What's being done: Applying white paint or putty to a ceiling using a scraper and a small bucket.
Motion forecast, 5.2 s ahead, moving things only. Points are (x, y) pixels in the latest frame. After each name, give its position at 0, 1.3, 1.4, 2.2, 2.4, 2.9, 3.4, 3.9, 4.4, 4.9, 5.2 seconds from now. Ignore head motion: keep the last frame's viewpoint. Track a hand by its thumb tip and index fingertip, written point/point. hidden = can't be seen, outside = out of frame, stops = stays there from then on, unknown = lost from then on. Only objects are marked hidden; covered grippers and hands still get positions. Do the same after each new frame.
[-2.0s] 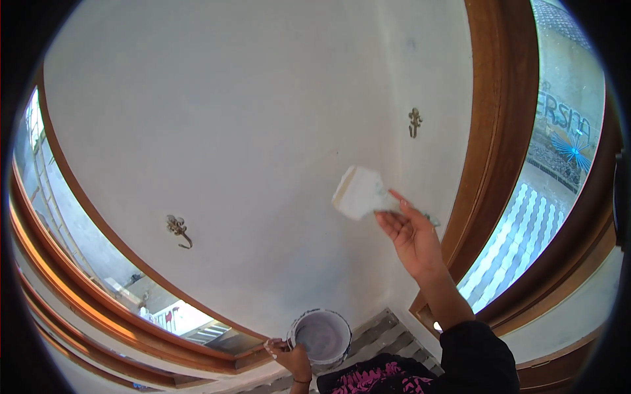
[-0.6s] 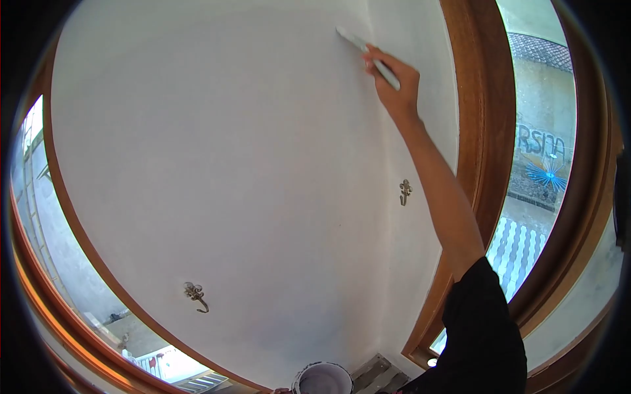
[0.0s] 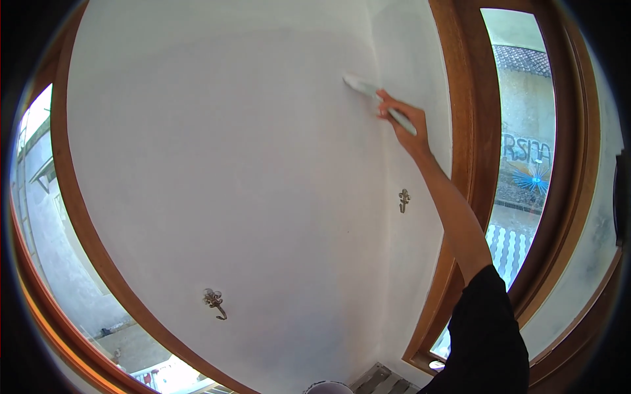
wide white paintbrush: (378, 96) (384, 59) (371, 66) (390, 103) (387, 64) (388, 56) (390, 66) (380, 148) (379, 122) (370, 83) (387, 182)
right hand: (382, 112)/(378, 107) (390, 71)/(385, 65) (378, 79)/(372, 73) (403, 99)/(403, 98) (399, 65)/(399, 65) (382, 54)/(386, 52) (396, 73)/(397, 69) (389, 162)/(394, 166) (383, 126)/(381, 122) (375, 96)/(374, 96) (397, 192)/(397, 193)

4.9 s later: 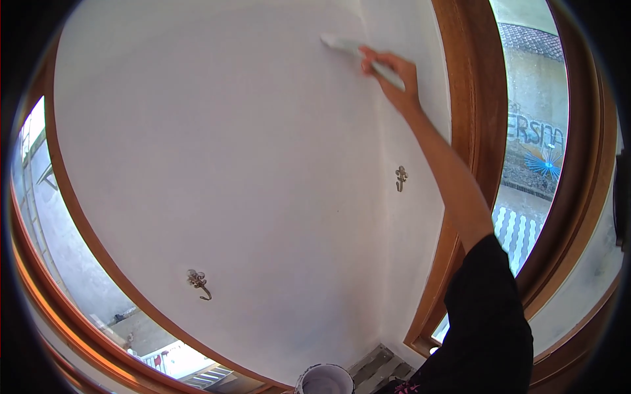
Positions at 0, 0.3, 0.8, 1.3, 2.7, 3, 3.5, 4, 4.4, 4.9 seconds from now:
wide white paintbrush: (361, 53) (382, 158) (352, 82) (323, 60) (322, 8) (344, 137) (392, 35) (386, 121) (386, 47) (382, 197)
small paint bucket: (325, 381) (323, 379) (325, 384) (321, 388) outside outside outside outside (325, 392) outside
left hand: (301, 393)/(293, 393) (300, 391)/(290, 391) (300, 392)/(291, 393) outside outside outside outside outside outside outside
right hand: (367, 66)/(366, 66) (394, 169)/(393, 169) (360, 80)/(354, 73) (335, 73)/(324, 60) (334, 14)/(328, 5) (354, 154)/(350, 144) (393, 40)/(392, 32) (390, 126)/(390, 124) (386, 53)/(386, 45) (385, 207)/(386, 206)

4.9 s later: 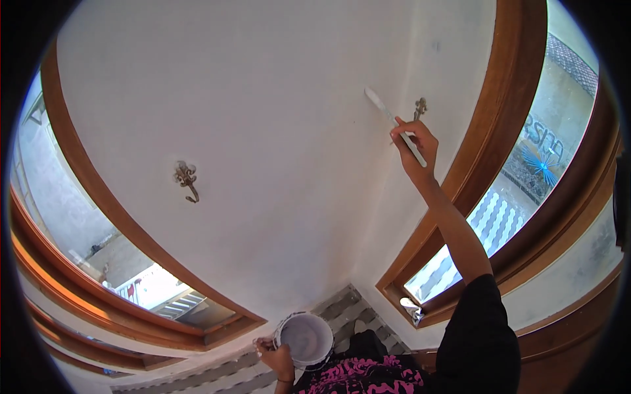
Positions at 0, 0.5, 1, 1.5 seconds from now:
wide white paintbrush: (393, 122) (378, 272) (371, 353) (372, 377)
small paint bucket: (304, 340) (315, 340) (311, 359) (324, 369)
left hand: (283, 346)/(268, 343) (293, 338)/(282, 328) (297, 362)/(287, 356) (311, 378)/(294, 367)
right hand: (395, 133)/(396, 131) (393, 264)/(393, 263) (395, 342)/(386, 345) (391, 372)/(382, 374)

